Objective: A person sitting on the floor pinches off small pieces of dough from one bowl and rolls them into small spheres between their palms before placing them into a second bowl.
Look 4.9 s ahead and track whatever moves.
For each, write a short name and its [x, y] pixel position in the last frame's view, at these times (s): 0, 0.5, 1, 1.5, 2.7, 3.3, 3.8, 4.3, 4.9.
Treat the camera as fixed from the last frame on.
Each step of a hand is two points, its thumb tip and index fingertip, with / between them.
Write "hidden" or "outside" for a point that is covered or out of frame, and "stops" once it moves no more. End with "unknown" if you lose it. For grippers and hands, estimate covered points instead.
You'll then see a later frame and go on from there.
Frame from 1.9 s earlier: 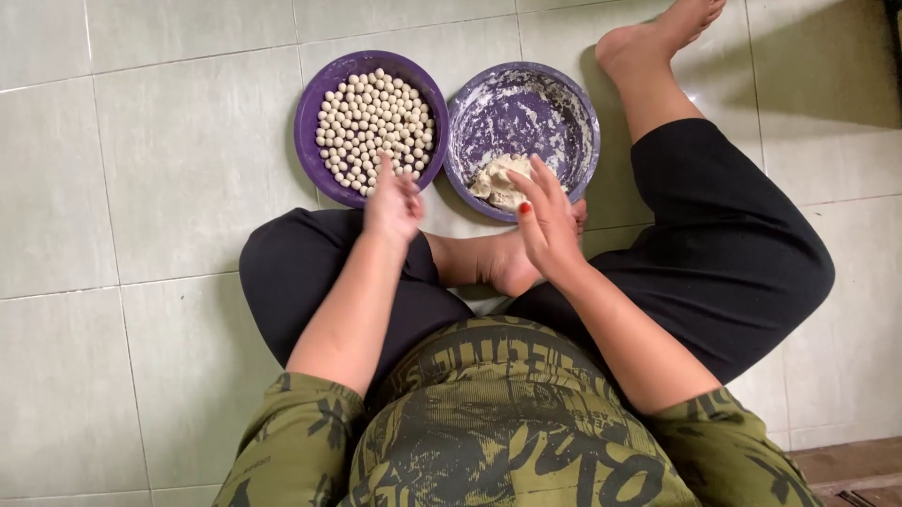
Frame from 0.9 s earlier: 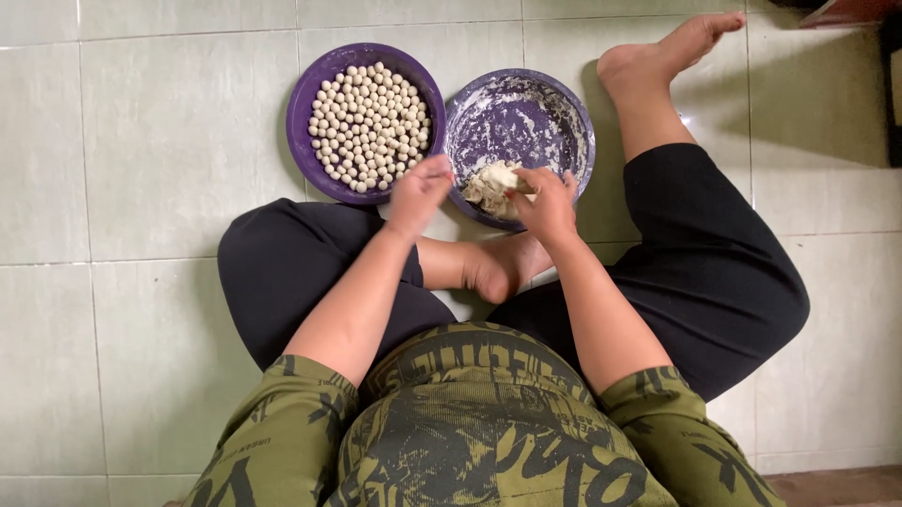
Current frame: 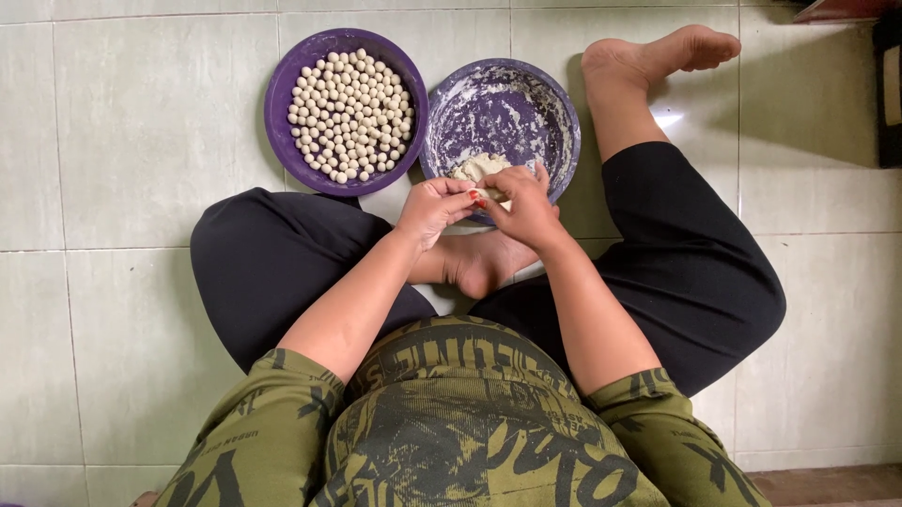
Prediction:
short log of dough: [488, 194] [497, 182] [479, 171] hidden hidden hidden hidden hidden hidden
left hand: [476, 194]/[471, 187] [438, 176]/[432, 170] [452, 182]/[453, 182] [430, 147]/[469, 160] [420, 151]/[439, 121] [453, 173]/[471, 134] [452, 174]/[473, 146] [443, 168]/[464, 138] [453, 173]/[473, 141]
right hand: [479, 203]/[483, 188] [501, 185]/[505, 172] [474, 190]/[480, 169] [459, 199]/[461, 191] [537, 194]/[528, 156] [527, 178]/[516, 132] [548, 173]/[525, 119] [524, 192]/[506, 136] [547, 170]/[529, 121]

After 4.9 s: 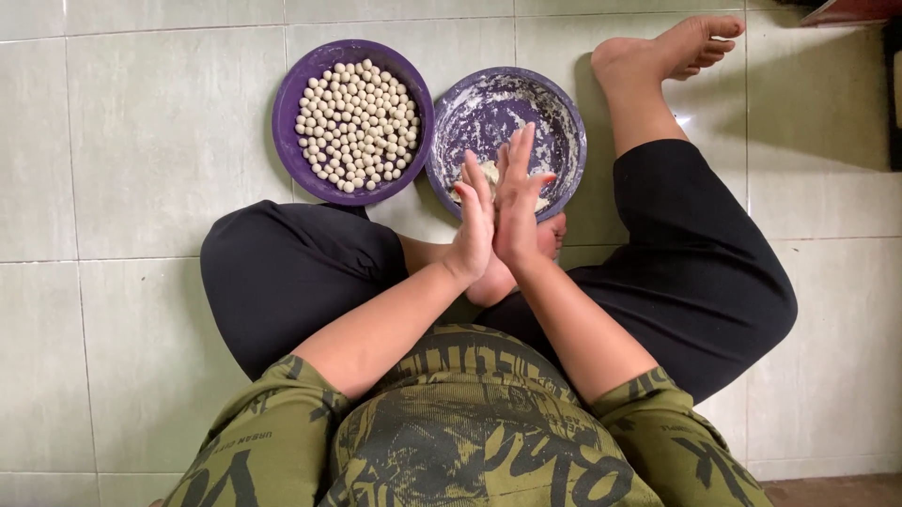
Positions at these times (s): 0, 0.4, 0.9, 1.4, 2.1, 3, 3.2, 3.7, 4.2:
short log of dough: hidden hidden hidden hidden [521, 204] [498, 202] [491, 212] [500, 227] [493, 227]
left hand: [456, 180]/[476, 148] [447, 189]/[467, 163] [437, 188]/[462, 164] [435, 167]/[458, 147] [433, 171]/[463, 169] [447, 190]/[447, 174] [486, 215]/[484, 195] [486, 227]/[486, 215] [484, 226]/[482, 219]
right hand: [549, 176]/[530, 128] [539, 184]/[524, 134] [516, 203]/[502, 154] [512, 203]/[497, 148] [461, 226]/[453, 171] [505, 216]/[502, 196] [493, 228]/[489, 206] [487, 234]/[487, 214] [492, 229]/[487, 220]

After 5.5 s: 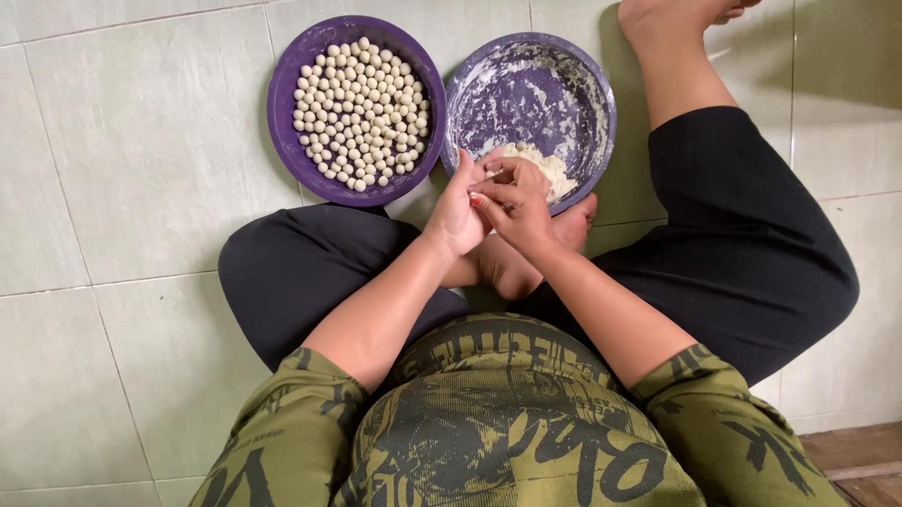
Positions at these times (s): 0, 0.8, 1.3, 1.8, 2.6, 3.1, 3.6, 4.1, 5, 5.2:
small dough ball: [475, 197] hidden hidden hidden hidden hidden hidden hidden [453, 192] [394, 161]
left hand: [455, 149]/[499, 148] [472, 148]/[511, 134] [467, 168]/[484, 129] [468, 174]/[478, 141] [463, 166]/[474, 134] [467, 175]/[478, 142] [467, 173]/[477, 140] [458, 160]/[468, 130] [417, 144]/[452, 159] [374, 124]/[397, 134]
right hand: [472, 196]/[471, 187] [529, 187]/[508, 121] [556, 181]/[530, 119] [566, 177]/[540, 118] [545, 181]/[524, 126] [539, 167]/[525, 124] [546, 170]/[528, 115] [517, 183]/[507, 131] [484, 147]/[475, 127] [517, 123]/[521, 96]

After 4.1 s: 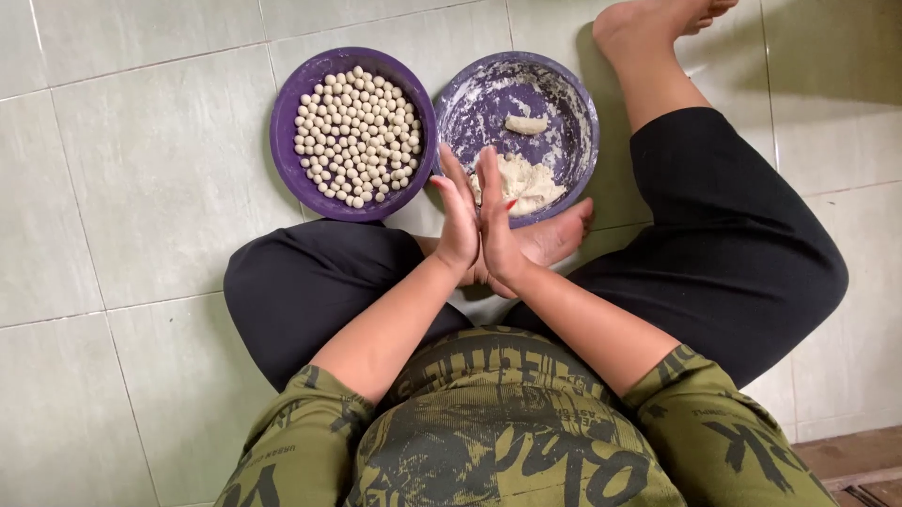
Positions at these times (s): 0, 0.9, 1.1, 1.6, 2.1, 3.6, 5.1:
short log of dough: [526, 125] [526, 125] [515, 119] [484, 162] [503, 216] [501, 193] hidden
small dough ball: hidden [449, 208] [392, 181] hidden hidden hidden hidden
left hand: [450, 177]/[460, 148] [412, 164]/[447, 177] [370, 148]/[393, 155] [460, 186]/[453, 156] [491, 212]/[487, 205] [457, 192]/[458, 192] [447, 165]/[474, 128]
right hand: [506, 196]/[496, 147] [475, 164]/[468, 145] [510, 138]/[513, 112] [505, 169]/[497, 157] [494, 236]/[496, 201] [481, 198]/[475, 175] unknown

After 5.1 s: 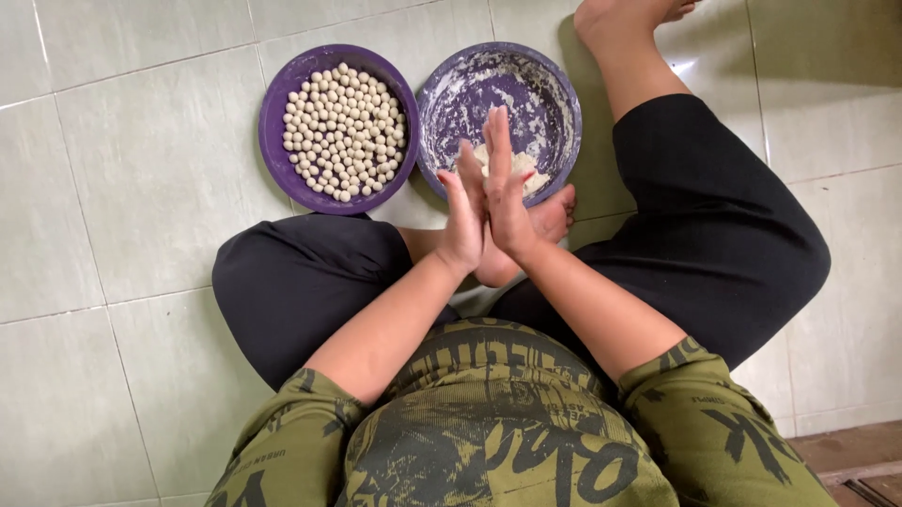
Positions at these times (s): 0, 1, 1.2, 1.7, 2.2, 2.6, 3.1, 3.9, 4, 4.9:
small dough ball: hidden hidden hidden hidden hidden hidden hidden [410, 177] [403, 174] [340, 147]
left hand: [440, 156]/[468, 119] [434, 161]/[453, 120] [435, 164]/[449, 131] [428, 154]/[448, 120] [422, 166]/[443, 128] [430, 169]/[455, 133] [435, 162]/[459, 129] [402, 164]/[410, 154] [391, 162]/[388, 146] [343, 149]/[342, 143]

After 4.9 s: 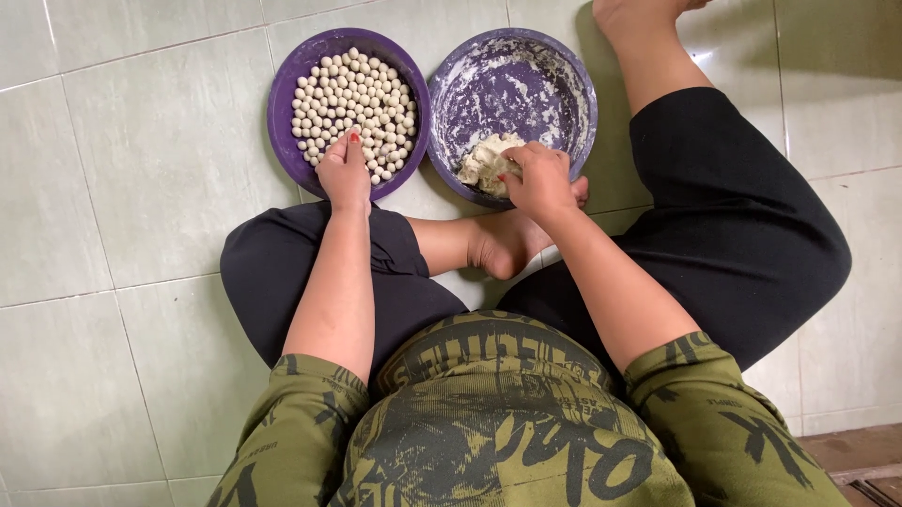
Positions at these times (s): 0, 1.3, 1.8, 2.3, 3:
short log of dough: [509, 169] [500, 176] [520, 156] [533, 145] [533, 145]
left hand: [356, 135]/[355, 129] [470, 179]/[466, 173] [467, 165]/[466, 162] [447, 145]/[490, 150] [457, 157]/[489, 140]
right hand: [504, 180]/[506, 160] [500, 177]/[498, 167] [507, 172]/[504, 139] [471, 193]/[469, 182] [527, 157]/[498, 117]

